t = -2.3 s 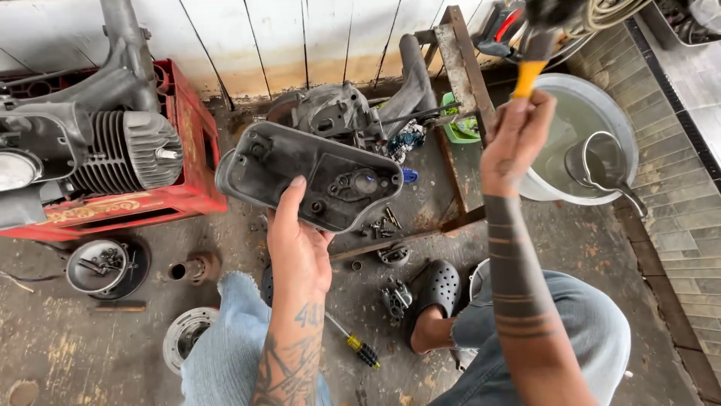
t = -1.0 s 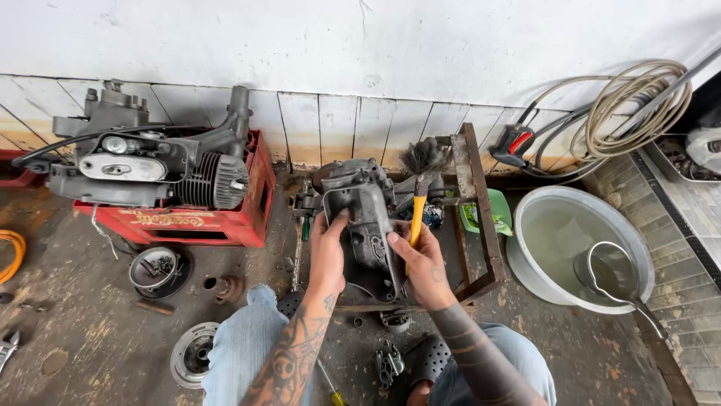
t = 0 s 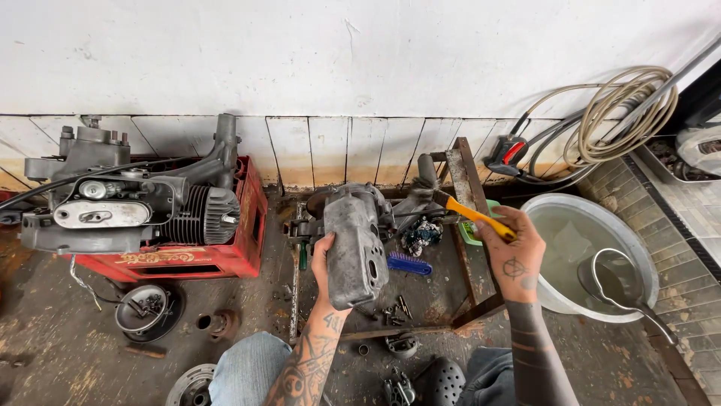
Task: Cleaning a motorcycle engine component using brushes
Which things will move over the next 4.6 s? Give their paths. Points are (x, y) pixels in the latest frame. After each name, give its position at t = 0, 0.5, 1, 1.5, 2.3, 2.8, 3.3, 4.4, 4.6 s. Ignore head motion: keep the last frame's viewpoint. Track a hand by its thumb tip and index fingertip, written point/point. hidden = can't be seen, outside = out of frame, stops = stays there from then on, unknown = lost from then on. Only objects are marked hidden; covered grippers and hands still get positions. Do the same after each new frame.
grey metal carburetor air box housing: (355, 248) (365, 251) (369, 256) (365, 262) (362, 258) (340, 252) stops
yellow-handled paintbrush: (462, 211) (509, 191) (452, 230) (466, 233) (461, 254) (493, 284) (518, 313) (493, 303) (494, 302)
left hand: (331, 232)/(347, 228) (340, 237)/(356, 236) (345, 241)/(362, 240) (340, 234)/(361, 236) (346, 246)/(356, 243) (309, 242)/(321, 233) (311, 238)/(323, 229) (306, 237)/(319, 228) (304, 238)/(318, 229)
right hand: (481, 221)/(494, 207) (562, 188)/(557, 190) (460, 214)/(454, 213) (439, 227)/(439, 223) (422, 251)/(423, 241) (443, 276)/(442, 270) (456, 302)/(453, 289) stops

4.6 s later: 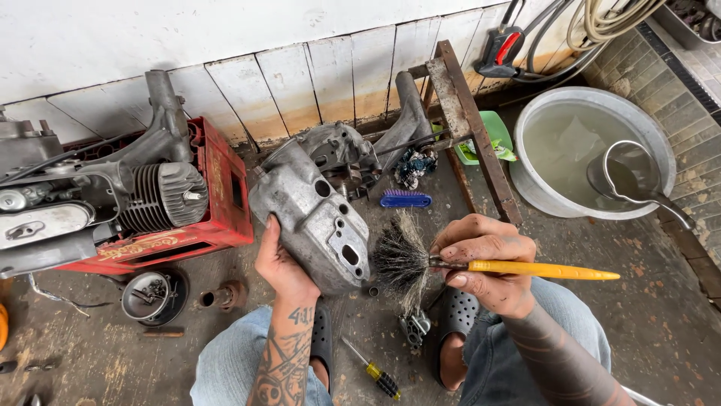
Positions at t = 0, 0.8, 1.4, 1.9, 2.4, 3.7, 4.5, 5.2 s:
grey metal carburetor air box housing: (310, 220) (309, 226) (332, 221) (346, 225) (340, 223) (347, 233) (334, 232) (317, 219)
yellow-handled paintbrush: (493, 267) (498, 222) (501, 194) (446, 185) (457, 219) (452, 165) (478, 140) (435, 161)
left hand: (266, 219)/(282, 204) (267, 229)/(289, 209) (304, 228)/(317, 208) (331, 214)/(328, 195) (307, 223)/(318, 209) (315, 212)/(329, 204) (301, 206)/(316, 204) (285, 202)/(288, 192)

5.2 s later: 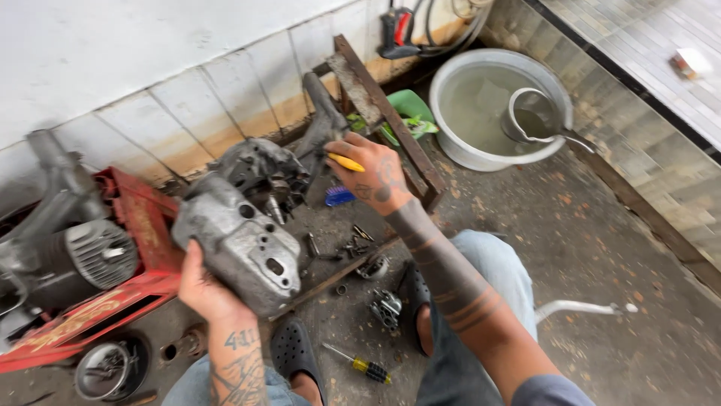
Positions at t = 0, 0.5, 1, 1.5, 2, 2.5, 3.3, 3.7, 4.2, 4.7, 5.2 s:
grey metal carburetor air box housing: (237, 245) (245, 252) (269, 272) (280, 236) (289, 241) (291, 237) (251, 227) (247, 227) (236, 225) (243, 228) (223, 230)
yellow-handled paintbrush: (336, 159) (356, 153) (302, 155) (347, 172) (349, 157) (378, 111) (344, 166) (353, 157) (345, 162) (358, 156) (353, 154)
left hand: (195, 239)/(201, 227) (191, 277)/(213, 230) (271, 233)/(287, 205) (243, 237)/(257, 222) (251, 224)/(276, 220) (256, 225)/(274, 217) (204, 241)/(218, 220) (216, 238)/(223, 214) (196, 242)/(206, 218) (194, 246)/(207, 226) (163, 249)/(183, 223)
right hand: (327, 162)/(329, 151) (344, 162)/(351, 149) (304, 186)/(311, 169) (336, 191)/(328, 179) (323, 182)/(324, 172) (344, 120)/(352, 114) (318, 192)/(314, 185) (317, 181)/(319, 168) (311, 184)/(308, 175) (322, 177)/(319, 169) (320, 177)/(317, 172)

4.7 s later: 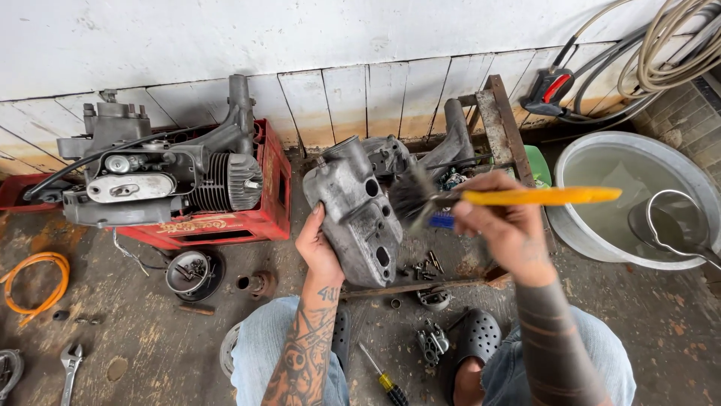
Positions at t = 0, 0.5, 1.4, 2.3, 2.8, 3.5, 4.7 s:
grey metal carburetor air box housing: (354, 213) (345, 209) (353, 210) (328, 207) (352, 215) (363, 223) (381, 237)
yellow-handled paintbrush: (505, 197) (502, 194) (484, 199) (461, 201) (501, 174) (495, 182) (501, 185)
left hand: (312, 210)/(326, 198) (298, 203)/(318, 188) (326, 206)/(337, 194) (289, 201)/(300, 189) (307, 204)/(324, 194) (319, 212)/(335, 206) (344, 218)/(359, 214)
right hand: (461, 201)/(461, 194) (461, 201)/(458, 196) (444, 209)/(442, 203) (429, 216)/(424, 209) (485, 177)/(482, 170) (518, 176)/(493, 166) (451, 184)/(453, 179)

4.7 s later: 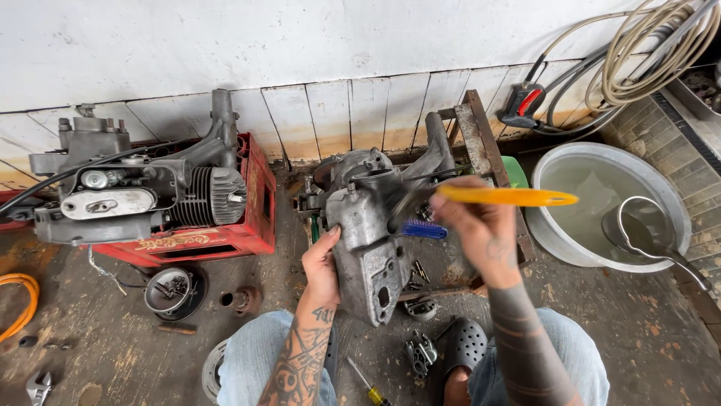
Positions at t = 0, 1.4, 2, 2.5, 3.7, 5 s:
grey metal carburetor air box housing: (368, 248) (371, 240) (384, 233) (383, 240) (367, 227) (346, 229)
yellow-handled paintbrush: (484, 196) (501, 178) (541, 184) (505, 197) (446, 196) (462, 214)
left hand: (331, 230)/(345, 225) (368, 241)/(358, 195) (395, 274)/(368, 199) (394, 271)/(368, 207) (385, 269)/(337, 199) (313, 229)/(327, 212)
right hand: (437, 195)/(438, 190) (463, 173)/(463, 172) (497, 182)/(492, 181) (466, 208)/(463, 204) (416, 206)/(418, 203) (424, 225)/(422, 220)

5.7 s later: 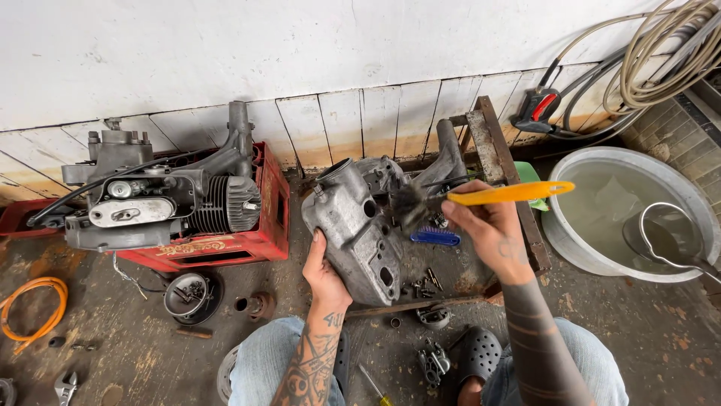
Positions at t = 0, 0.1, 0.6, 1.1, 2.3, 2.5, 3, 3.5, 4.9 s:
grey metal carburetor air box housing: (353, 233) (351, 231) (354, 235) (353, 234) (345, 229) (343, 230) (345, 230) (341, 224) (338, 231)
yellow-handled paintbrush: (482, 197) (464, 219) (446, 221) (460, 209) (466, 230) (447, 220) (448, 234) (443, 222) (461, 229)
left hand: (320, 234)/(330, 214) (318, 233)/(331, 214) (321, 234)/(334, 218) (321, 234)/(332, 217) (308, 232)/(321, 213) (309, 229)/(323, 212) (304, 230)/(316, 213) (304, 222)/(320, 207) (297, 228)/(312, 213)
right hand: (445, 205)/(444, 200) (426, 237)/(422, 229) (418, 238)/(414, 232) (428, 225)/(433, 220) (428, 249)/(424, 240) (421, 239)/(418, 234) (413, 255)/(410, 248) (404, 242)/(405, 235) (421, 238)/(416, 230)

